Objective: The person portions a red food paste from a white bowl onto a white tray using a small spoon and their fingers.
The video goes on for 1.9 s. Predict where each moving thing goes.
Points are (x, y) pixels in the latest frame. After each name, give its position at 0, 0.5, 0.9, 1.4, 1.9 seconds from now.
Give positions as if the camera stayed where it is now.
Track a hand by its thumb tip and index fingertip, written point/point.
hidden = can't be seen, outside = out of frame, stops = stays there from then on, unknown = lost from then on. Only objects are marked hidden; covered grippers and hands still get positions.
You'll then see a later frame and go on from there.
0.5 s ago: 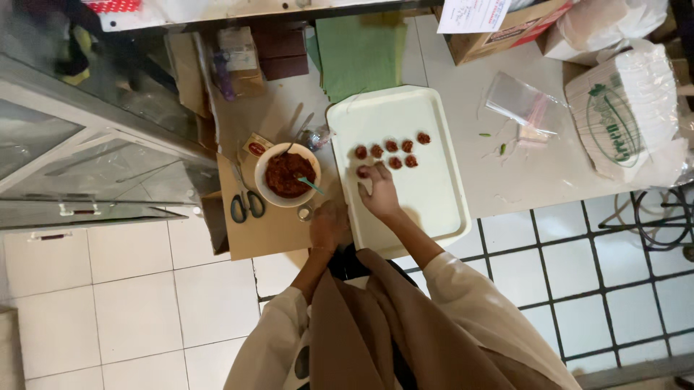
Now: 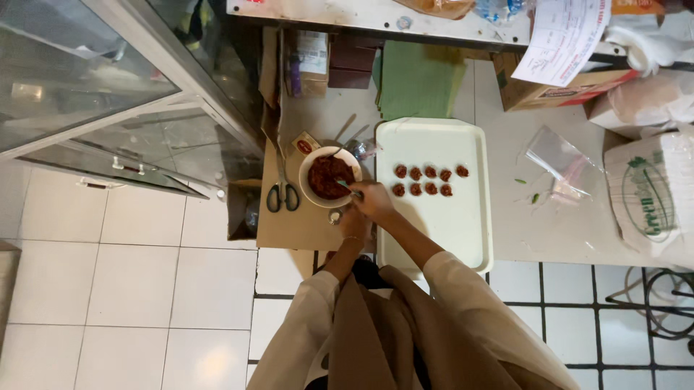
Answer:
small teal spoon: (345, 184) (342, 167) stops
small clear plastic wrapper: hidden hidden (374, 154) (358, 202) (339, 212)
left hand: (367, 213)/(362, 220) (373, 207)/(370, 208) (363, 229)/(360, 216) (346, 216)/(348, 218) (315, 214)/(318, 209)
right hand: (352, 196)/(347, 188) (349, 173)/(344, 168) (386, 166)/(384, 156) (367, 195)/(369, 197) (352, 186)/(361, 165)

